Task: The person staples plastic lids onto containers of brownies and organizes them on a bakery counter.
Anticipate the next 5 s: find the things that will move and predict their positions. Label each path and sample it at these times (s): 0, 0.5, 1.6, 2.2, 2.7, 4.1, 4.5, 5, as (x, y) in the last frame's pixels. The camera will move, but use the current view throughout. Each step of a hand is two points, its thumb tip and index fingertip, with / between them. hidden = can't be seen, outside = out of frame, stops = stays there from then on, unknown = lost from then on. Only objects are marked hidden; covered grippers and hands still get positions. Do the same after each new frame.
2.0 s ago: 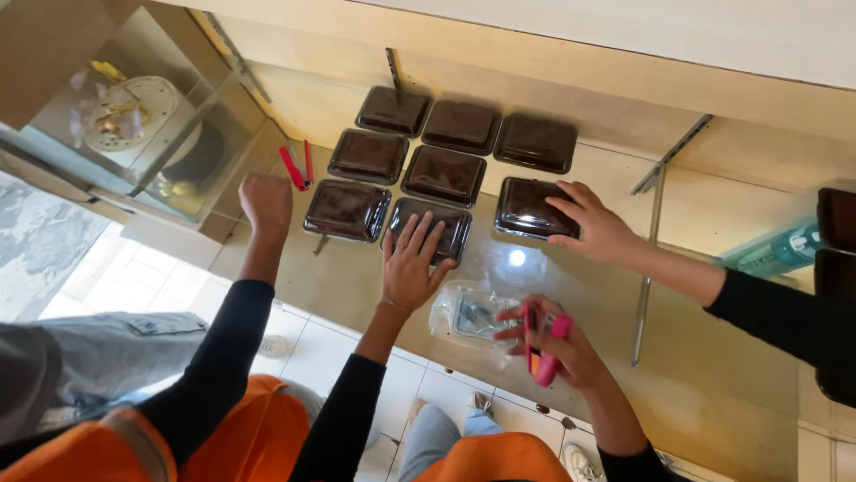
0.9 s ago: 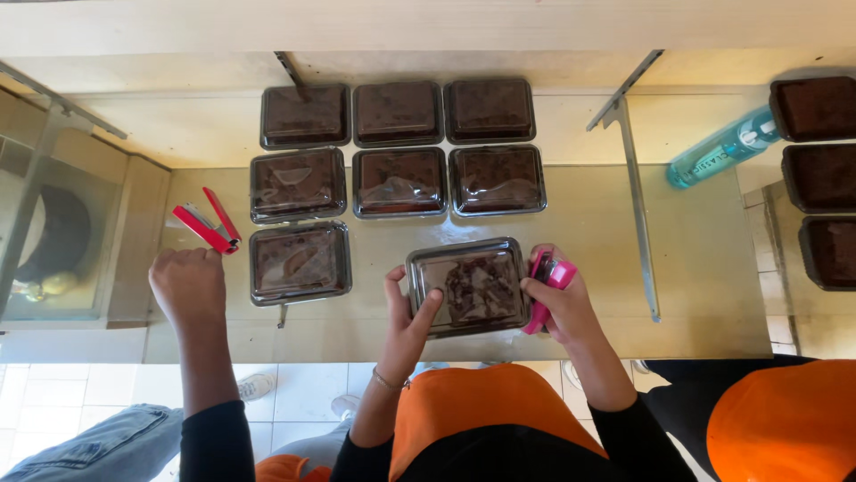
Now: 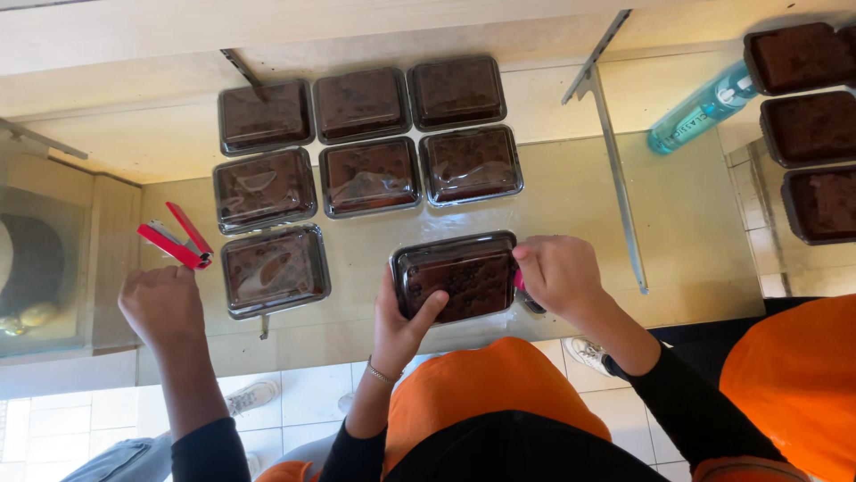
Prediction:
pink stapler: (520, 277) (526, 272) (567, 244) (506, 259) (470, 267) (568, 237) (556, 220) (590, 313)
lidded brownie container: (456, 278) (453, 301) (473, 298) (460, 297) (426, 297) (340, 242) stops
lidded brownie container: (471, 165) (471, 165) (471, 165) (471, 165) (471, 165) (471, 165) (476, 182) (515, 255)
left hand: (448, 301)/(422, 271) (443, 319)/(433, 275) (480, 325)/(473, 280) (450, 306)/(435, 255) (427, 314)/(410, 269) (458, 390)/(478, 375) (499, 239)/(487, 196) (490, 268)/(470, 238)
right hand: (518, 249)/(540, 289) (512, 257)/(521, 271) (503, 288)/(527, 267) (497, 243)/(517, 256) (463, 280)/(480, 260) (552, 190)/(533, 198) (525, 202)/(520, 200) (560, 286)/(547, 285)

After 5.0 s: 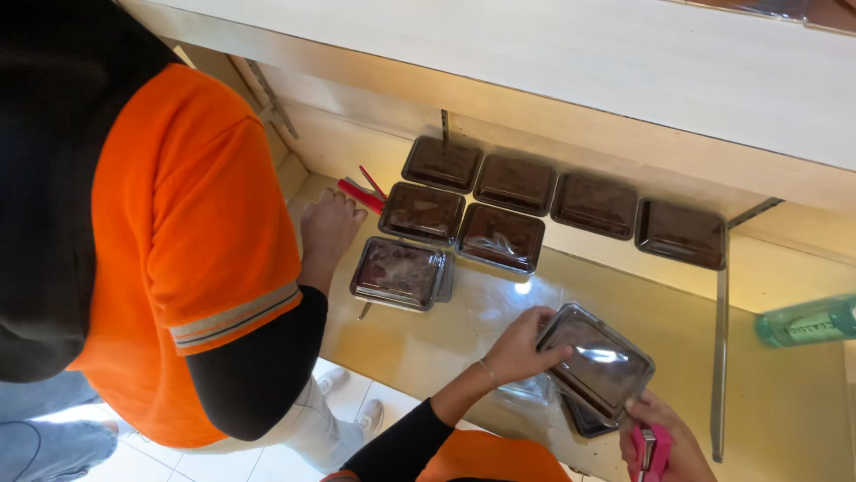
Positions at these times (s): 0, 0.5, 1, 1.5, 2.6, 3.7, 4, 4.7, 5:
pink stapler: (650, 451) (636, 404) (606, 399) (581, 389) (581, 338) (677, 375) (652, 368) (589, 391) (600, 405)
lidded brownie container: (595, 359) (537, 365) (549, 373) (526, 395) (518, 369) (546, 380) (534, 390) (427, 337) (430, 328)
left hand: (572, 356)/(559, 324) (511, 384)/(516, 352) (526, 395)/(521, 366) (506, 413)/(526, 378) (506, 396)/(508, 360) (550, 378)/(556, 341) (535, 385)/(540, 350) (412, 348)/(386, 340) (360, 300)/(345, 286)
right hand: (628, 410)/(613, 403) (647, 374)/(613, 382) (612, 371)/(621, 409) (576, 381)/(575, 383) (576, 343)/(579, 330) (578, 368)/(600, 378) (568, 360)/(590, 384) (617, 370)/(574, 393) (622, 389)/(583, 408)

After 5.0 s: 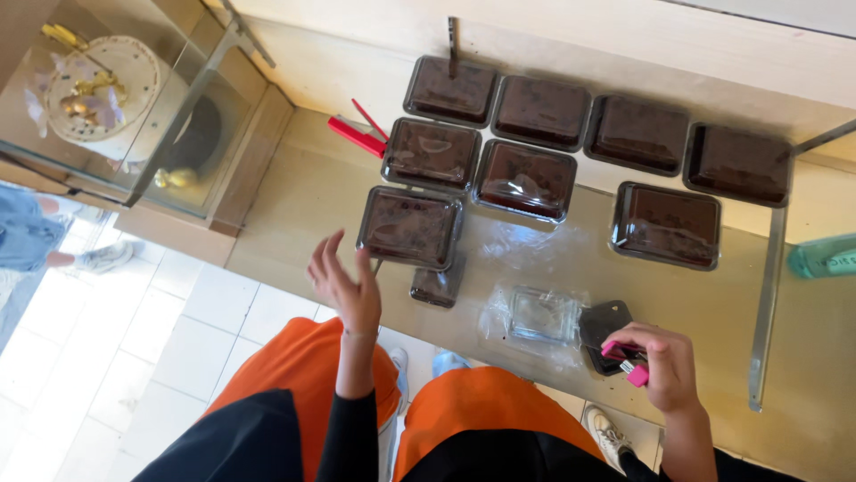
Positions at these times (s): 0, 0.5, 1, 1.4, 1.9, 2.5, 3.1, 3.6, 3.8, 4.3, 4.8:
pink stapler: (629, 363) (619, 351) (609, 339) (601, 329) (613, 336) (611, 338) (686, 349) (676, 353) (603, 359) (657, 329) (689, 325)
lidded brownie container: (409, 228) (420, 238) (458, 259) (527, 308) (563, 309) (552, 306) (566, 343) (560, 342) (573, 351) (560, 308) (555, 342)
left hand: (364, 261)/(345, 246) (428, 244)/(387, 241) (469, 267)/(420, 262) (526, 332)/(471, 281) (553, 342)/(501, 277) (543, 336)/(498, 278) (550, 372)/(563, 310) (551, 370)/(565, 310) (555, 371)/(570, 302) (537, 332)/(518, 336) (544, 364)/(530, 342)

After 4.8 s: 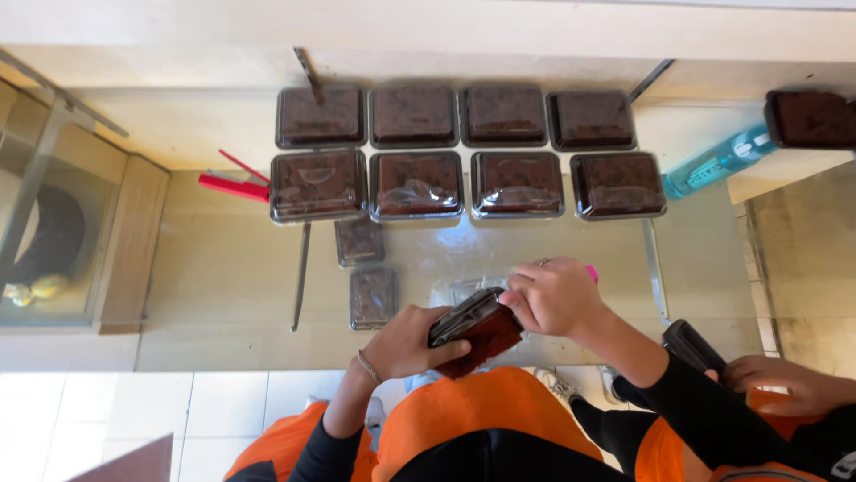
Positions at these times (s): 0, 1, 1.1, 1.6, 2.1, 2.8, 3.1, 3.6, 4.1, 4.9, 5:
pink stapler: (583, 274) (586, 281) (582, 282) (528, 290) (523, 288) (519, 282) (519, 281) (519, 288) (420, 310) (460, 301) (453, 296)
lidded brownie container: (475, 331) (487, 331) (481, 332) (412, 382) (288, 316) (304, 272) stops
lidded brownie container: (318, 185) (318, 185) (318, 185) (318, 185) (318, 185) (318, 185) (318, 185) (311, 210) (327, 259) (374, 243) (371, 235)
left hand: (475, 354)/(461, 336) (485, 332)/(482, 292) (485, 335)/(483, 296) (401, 376)/(401, 355) (278, 338)/(264, 357) (328, 349)/(330, 335) (367, 362)/(387, 334) (371, 248)/(337, 201) (350, 273)/(295, 224) (295, 285)/(292, 253) (368, 311)/(325, 292)
right hand: (506, 303)/(532, 306) (500, 315)/(528, 308) (501, 311)/(527, 311) (528, 281)/(525, 289) (515, 295)/(524, 286) (518, 284)/(527, 281) (524, 272)/(525, 277) (520, 267)/(505, 268) (395, 280)/(381, 276) (436, 264)/(421, 255) (429, 258)/(418, 248)

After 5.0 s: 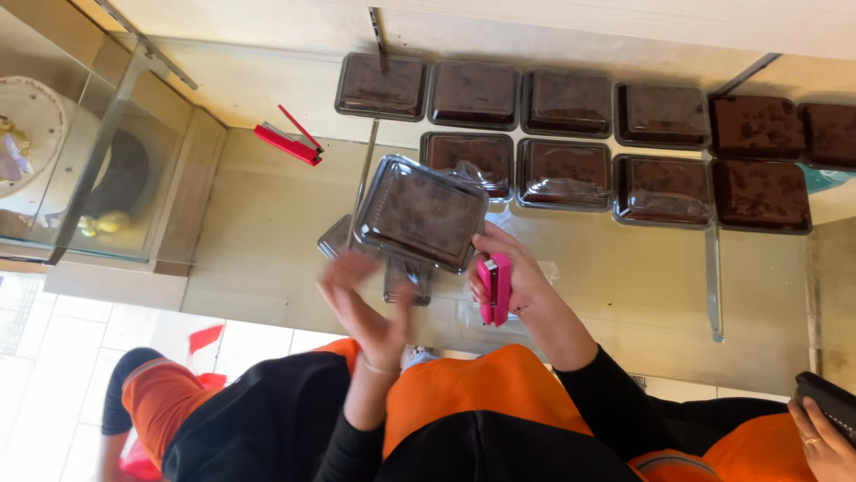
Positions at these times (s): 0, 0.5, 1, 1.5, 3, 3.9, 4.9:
pink stapler: (495, 288) (366, 308) (329, 415) (377, 356) (508, 268) (571, 285) hidden
lidded brownie container: (421, 216) (260, 241) (167, 407) (264, 308) (424, 265) (458, 332) (438, 358)
left hand: (412, 290)/(373, 265) (496, 354)/(464, 311) (410, 459)/(377, 437) (398, 424)/(415, 402) (444, 293)/(427, 268) (484, 353)/(459, 337) (477, 363)/(456, 345)
right hand: (476, 246)/(465, 235) (345, 268)/(329, 260) (286, 381)/(267, 375) (354, 316)/(337, 299) (516, 253)/(498, 273) (490, 325)/(515, 304) (494, 316)/(517, 315)

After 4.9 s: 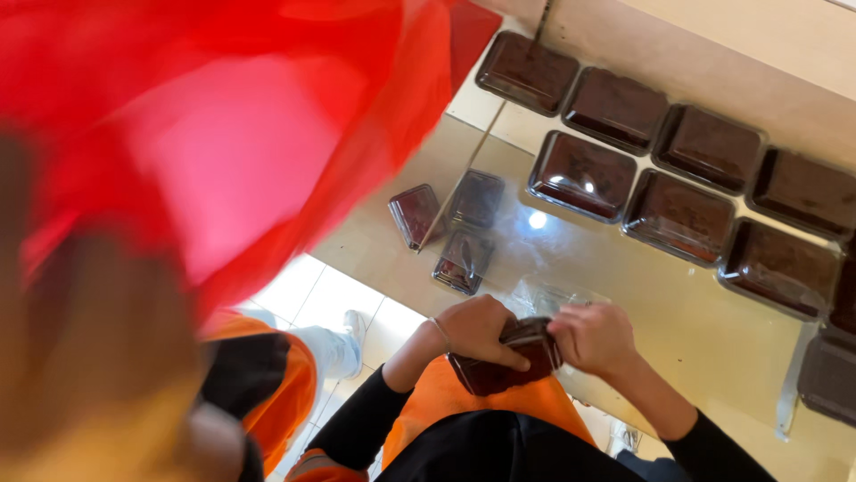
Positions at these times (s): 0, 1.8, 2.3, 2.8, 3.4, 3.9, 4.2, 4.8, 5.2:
pink stapler: hidden hidden hidden hidden (658, 305) (617, 301) (608, 309) (598, 318) (601, 321)
lidded brownie container: (506, 355) (419, 223) (427, 214) stops
lidded brownie container: (582, 175) (582, 175) (582, 175) (580, 172) (536, 242) (545, 284) (551, 284) (545, 301) (556, 310)
left hand: (532, 372)/(508, 346) (403, 250)/(397, 241) (427, 307)/(409, 297) (561, 186)/(515, 160) (527, 275)/(501, 233) (540, 328)/(513, 278) (543, 324)/(520, 277) (548, 319)/(547, 263) (551, 323)/(555, 272)

